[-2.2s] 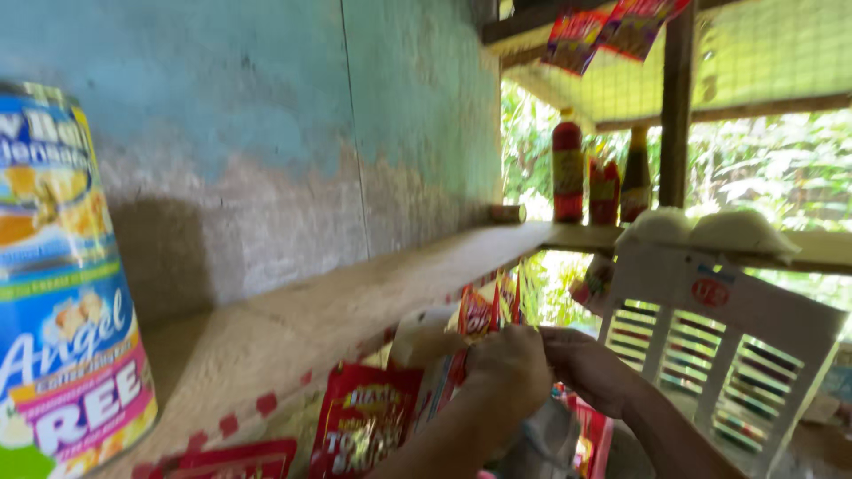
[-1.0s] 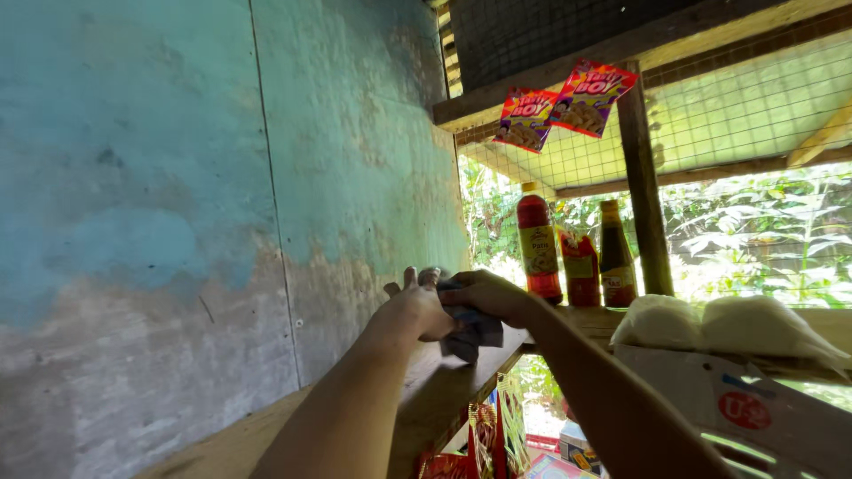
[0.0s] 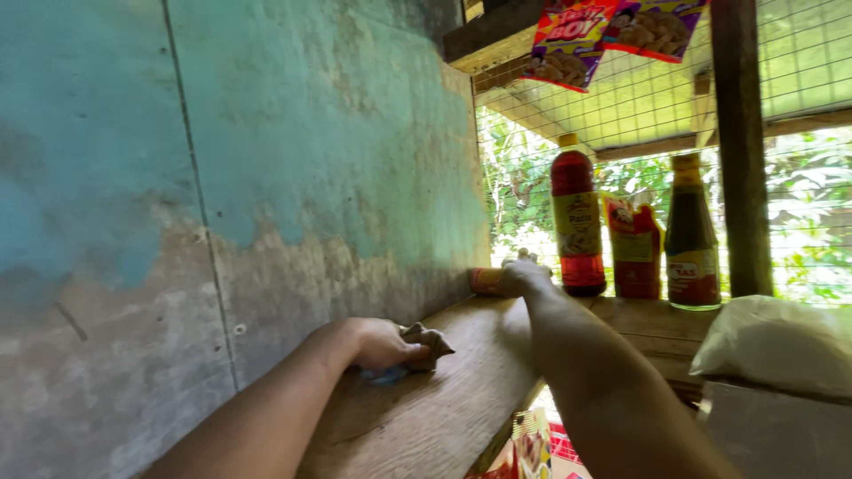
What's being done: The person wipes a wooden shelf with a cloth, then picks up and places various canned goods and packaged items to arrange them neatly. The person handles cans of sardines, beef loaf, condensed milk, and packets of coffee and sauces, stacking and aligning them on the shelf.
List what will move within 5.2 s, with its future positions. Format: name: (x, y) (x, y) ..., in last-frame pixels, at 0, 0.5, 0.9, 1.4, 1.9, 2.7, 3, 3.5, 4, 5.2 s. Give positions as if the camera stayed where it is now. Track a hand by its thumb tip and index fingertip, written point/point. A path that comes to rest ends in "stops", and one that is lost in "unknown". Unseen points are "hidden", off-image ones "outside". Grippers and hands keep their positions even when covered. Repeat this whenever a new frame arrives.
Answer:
grey wiping cloth: (413, 349) (419, 347) (378, 370) (281, 373) (335, 326) (514, 303) (515, 250) (451, 296) (435, 311) (238, 408)
pink Holiday beef loaf can: (487, 281) (491, 283) (469, 297) (294, 316) (189, 289) (260, 404) (259, 403) (256, 391) (184, 379) (18, 377)
left hand: (424, 355)/(408, 353) (428, 355)/(405, 352) (373, 369)/(374, 365) (316, 261)/(320, 324) (211, 238)/(233, 261) (305, 386)/(220, 377) (300, 383)/(226, 383) (297, 376)/(232, 387) (241, 353)/(139, 354) (141, 344)/(52, 315)
right hand: (490, 287)/(502, 274) (484, 293)/(503, 286) (475, 286)/(495, 298) (338, 291)/(319, 309) (343, 322)/(354, 315) (534, 320)/(527, 313) (519, 261)/(509, 250) (475, 304)/(455, 305) (451, 327)/(434, 326) (269, 415)/(250, 407)

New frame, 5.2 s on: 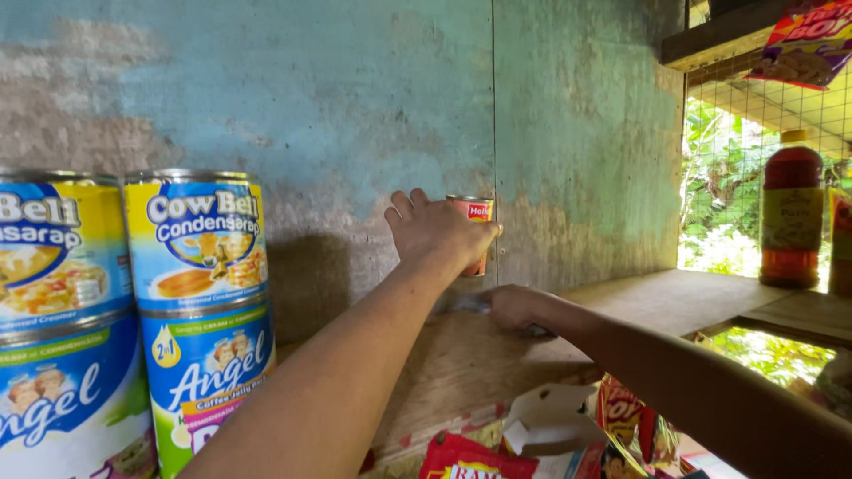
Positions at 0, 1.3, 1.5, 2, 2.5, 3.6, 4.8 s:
grey wiping cloth: (473, 305) (568, 333) (494, 343) (446, 343) (658, 248) (701, 277) (543, 278)
pink Holiday beef loaf can: (470, 234) (433, 284) (421, 294) (437, 247) (546, 248) (571, 267) (471, 221)
left hand: (497, 234)/(449, 218) (465, 280)/(406, 254) (446, 301)/(408, 269) (470, 233)/(414, 233) (580, 244)/(529, 238) (590, 267)/(575, 271) (495, 217)/(467, 227)
right hand: (492, 312)/(477, 307) (564, 320)/(541, 302) (513, 360)/(487, 351) (442, 336)/(417, 324) (670, 246)/(641, 226) (689, 269)/(689, 272) (549, 288)/(543, 288)

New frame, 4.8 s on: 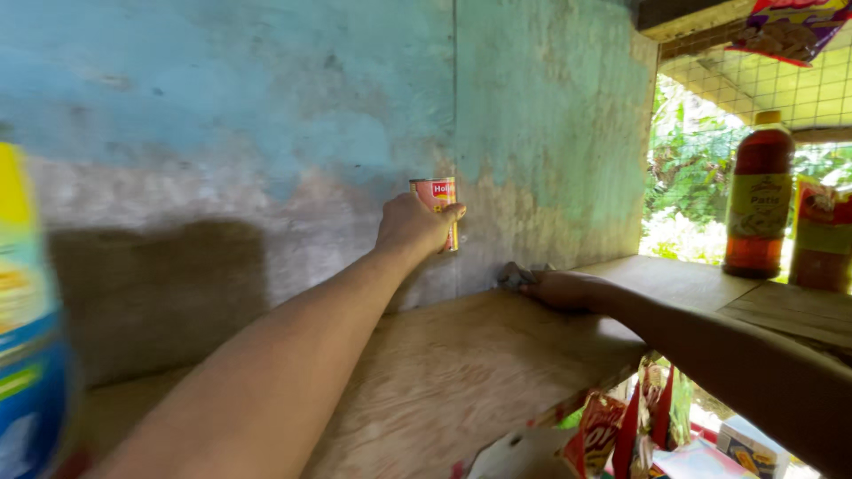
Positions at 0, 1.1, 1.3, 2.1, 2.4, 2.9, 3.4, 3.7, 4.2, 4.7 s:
grey wiping cloth: (514, 277) (332, 414) outside outside (714, 283) (615, 313) (709, 460) (470, 322) (177, 345) hidden
pink Holiday beef loaf can: (435, 213) (355, 219) (341, 227) (392, 268) (444, 303) (440, 332) (403, 316) (265, 363) hidden hidden
left hand: (462, 210)/(430, 219) (399, 217)/(356, 233) (383, 224)/(340, 239) (432, 268)/(395, 300) (483, 308)/(434, 320) (468, 339)/(429, 339) (429, 325)/(388, 323) (272, 428)/(261, 378) unknown
right hand: (520, 289)/(513, 287) (333, 437)/(341, 385) outside (500, 472)/(439, 423) (717, 251)/(701, 241) (610, 320)/(609, 323) (723, 455)/(709, 463) (480, 314)/(473, 242) (212, 325)/(197, 280) unknown

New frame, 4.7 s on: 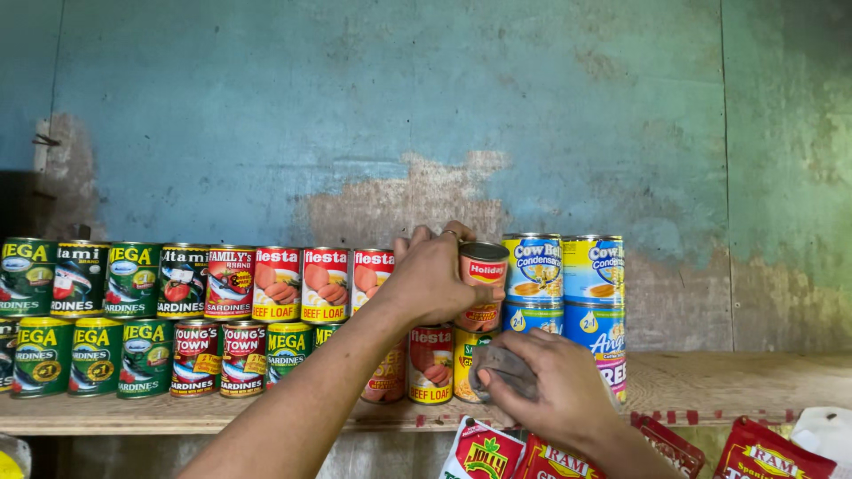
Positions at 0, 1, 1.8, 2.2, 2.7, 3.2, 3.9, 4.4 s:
grey wiping cloth: (499, 370) (497, 388) (490, 389) (495, 393) (501, 398) (507, 403) (492, 406) (490, 411)
left hand: (500, 302)/(465, 242) (500, 281)/(473, 228) (484, 250)/(468, 225) (440, 257)/(435, 248) (463, 302)/(459, 265) (485, 377)/(489, 357) (482, 369)/(478, 373) (485, 388)/(480, 381)
right hand: (485, 379)/(495, 347) (485, 396)/(495, 367) (482, 396)/(493, 372) (485, 398)/(478, 384) (492, 414)/(488, 399) (501, 402)/(497, 386) (497, 403)/(497, 385) (496, 410)/(496, 398)

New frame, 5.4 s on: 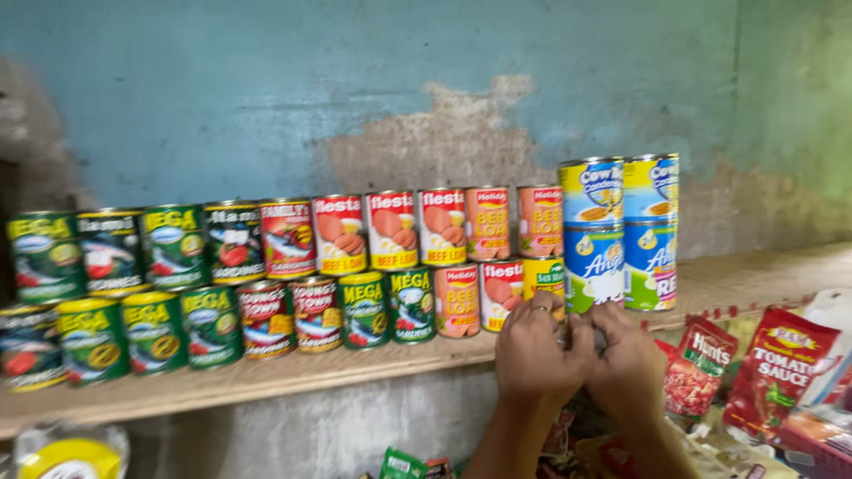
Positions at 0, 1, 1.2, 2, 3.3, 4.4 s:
grey wiping cloth: (586, 339) (744, 431) (732, 444) hidden outside outside
left hand: (576, 317)/(557, 305) (640, 442)/(630, 428) (606, 470)/(596, 456) outside outside outside
right hand: (573, 323)/(585, 329) (753, 426)/(758, 390) (740, 456)/(755, 429) outside outside outside

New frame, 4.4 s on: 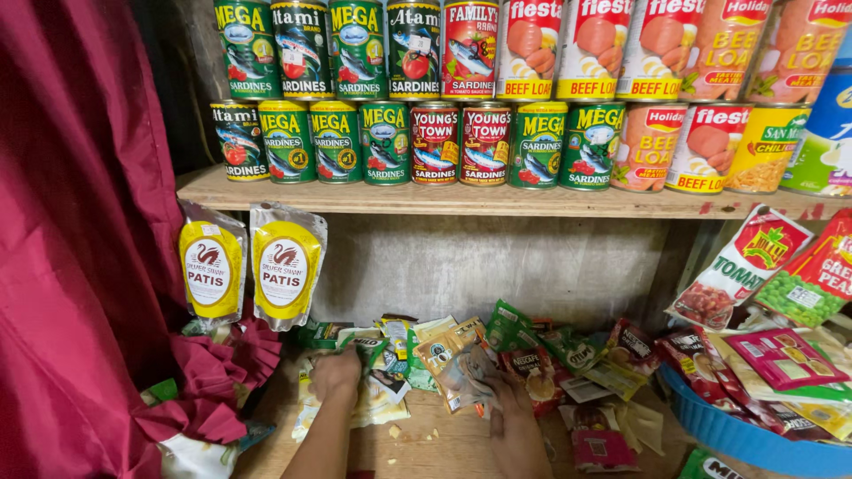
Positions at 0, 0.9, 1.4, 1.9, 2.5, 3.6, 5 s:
grey wiping cloth: (469, 375) (471, 377) (508, 360) (481, 367) (470, 373) (479, 379) (508, 425)
green Milo sachet: (362, 347) (356, 333) (443, 329) (505, 331) stops
cream Kopiko coffee packet: (357, 402) (357, 402) (357, 402) (369, 380) (341, 344) (418, 376) (463, 365)
left hand: (354, 340)/(330, 363) (347, 320)/(330, 327) (430, 316)/(435, 321) (393, 356)/(379, 344) (297, 329)/(304, 337) (358, 325)/(368, 330) (391, 341)/(417, 329)
right hand: (500, 413)/(491, 381) (498, 416)/(484, 385) (527, 398)/(532, 369) (507, 412)/(498, 373) (495, 416)/(484, 384) (494, 423)/(484, 395) (494, 383)/(503, 361)

